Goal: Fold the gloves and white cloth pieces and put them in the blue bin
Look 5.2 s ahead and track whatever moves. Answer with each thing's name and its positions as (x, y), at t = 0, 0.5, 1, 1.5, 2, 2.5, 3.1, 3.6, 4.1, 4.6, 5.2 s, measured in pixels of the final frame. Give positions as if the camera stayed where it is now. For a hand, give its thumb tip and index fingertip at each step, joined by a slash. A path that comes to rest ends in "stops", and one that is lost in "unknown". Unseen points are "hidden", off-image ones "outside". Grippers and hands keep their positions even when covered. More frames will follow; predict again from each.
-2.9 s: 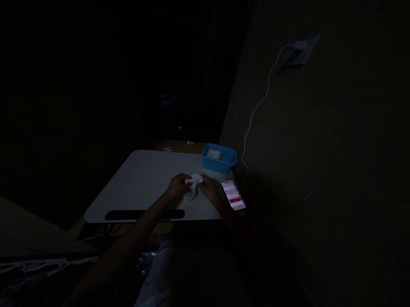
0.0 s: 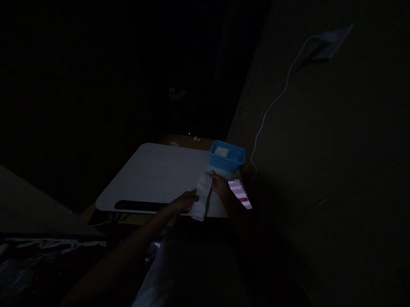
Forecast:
left hand: (202, 199)/(202, 198) (199, 206)/(200, 200) (198, 193)/(199, 188) (203, 205)/(201, 192) (189, 193)/(193, 189) (194, 200)/(197, 190) stops

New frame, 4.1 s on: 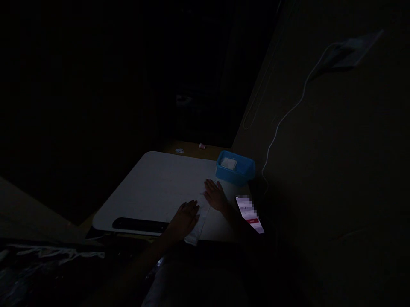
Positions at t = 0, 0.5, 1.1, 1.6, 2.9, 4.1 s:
right hand: (204, 194)/(203, 184) (216, 191)/(215, 183) (209, 192)/(209, 183) (205, 189)/(205, 181) (206, 198)/(203, 190) (208, 194)/(207, 186)

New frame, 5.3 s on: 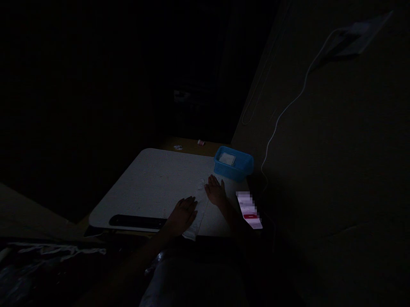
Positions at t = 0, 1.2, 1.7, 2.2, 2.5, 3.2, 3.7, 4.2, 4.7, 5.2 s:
left hand: (195, 212)/(198, 203) (195, 212)/(198, 203) (195, 213)/(197, 203) (195, 213)/(197, 203) (195, 213)/(198, 203) (194, 213)/(198, 203) (194, 213)/(198, 203) (195, 213)/(198, 202) (195, 213)/(197, 203) (191, 199)/(196, 192)
right hand: (205, 187)/(207, 179) (205, 188)/(206, 180) (197, 193)/(197, 183) (200, 200)/(198, 190) (205, 188)/(207, 179) (209, 186)/(212, 178) (199, 196)/(199, 186) (196, 197)/(194, 186) (205, 185)/(206, 176) (199, 215)/(196, 203)

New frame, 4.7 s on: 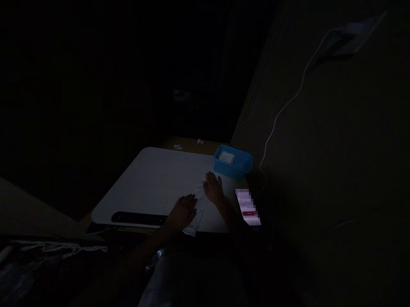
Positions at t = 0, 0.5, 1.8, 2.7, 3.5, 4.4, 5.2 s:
white glove: (200, 205) (196, 205) (201, 204) (203, 198) stops
left hand: (195, 210)/(197, 200) (191, 196)/(196, 190) (192, 198)/(200, 192) (196, 203)/(203, 194) (199, 211)/(202, 196) (201, 228)/(208, 213) (199, 230)/(210, 217)
right hand: (205, 183)/(206, 174) (199, 212)/(196, 200) (196, 234)/(187, 227) (207, 186)/(205, 182) (201, 207)/(200, 195) (205, 192)/(205, 181) (202, 188)/(205, 176)

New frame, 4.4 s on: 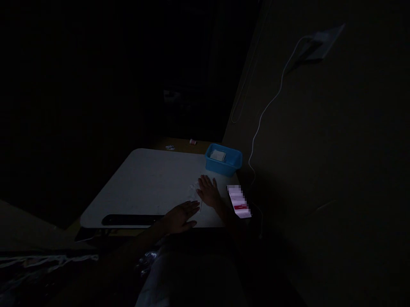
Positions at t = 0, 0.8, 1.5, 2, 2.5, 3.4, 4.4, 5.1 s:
right hand: (197, 190)/(198, 180) (194, 186)/(197, 175) (193, 189)/(197, 176) (198, 185)/(204, 173) (192, 188)/(197, 176) (190, 190)/(194, 176) (195, 190)/(200, 175) (194, 189)/(200, 175)

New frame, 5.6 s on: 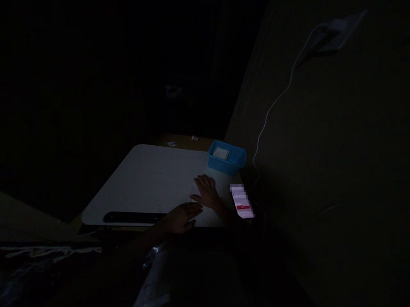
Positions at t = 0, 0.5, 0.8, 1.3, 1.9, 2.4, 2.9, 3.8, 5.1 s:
white glove: (197, 194) (197, 193) (197, 193) (199, 195) (201, 194) (203, 203) (201, 193) (204, 195) hidden
left hand: (195, 223)/(205, 212) (194, 222)/(204, 212) (194, 222)/(204, 212) (194, 211)/(199, 204) (200, 207)/(201, 204) (198, 209)/(200, 209) (195, 197)/(197, 190) (204, 204)/(207, 194) (199, 204)/(204, 192)
right hand: (192, 195)/(195, 178) (197, 181)/(201, 172) (189, 191)/(193, 176) (203, 184)/(203, 176) (204, 210)/(201, 203) (208, 211)/(203, 208) (207, 198)/(204, 191) (211, 197)/(209, 186) (199, 202)/(201, 190)

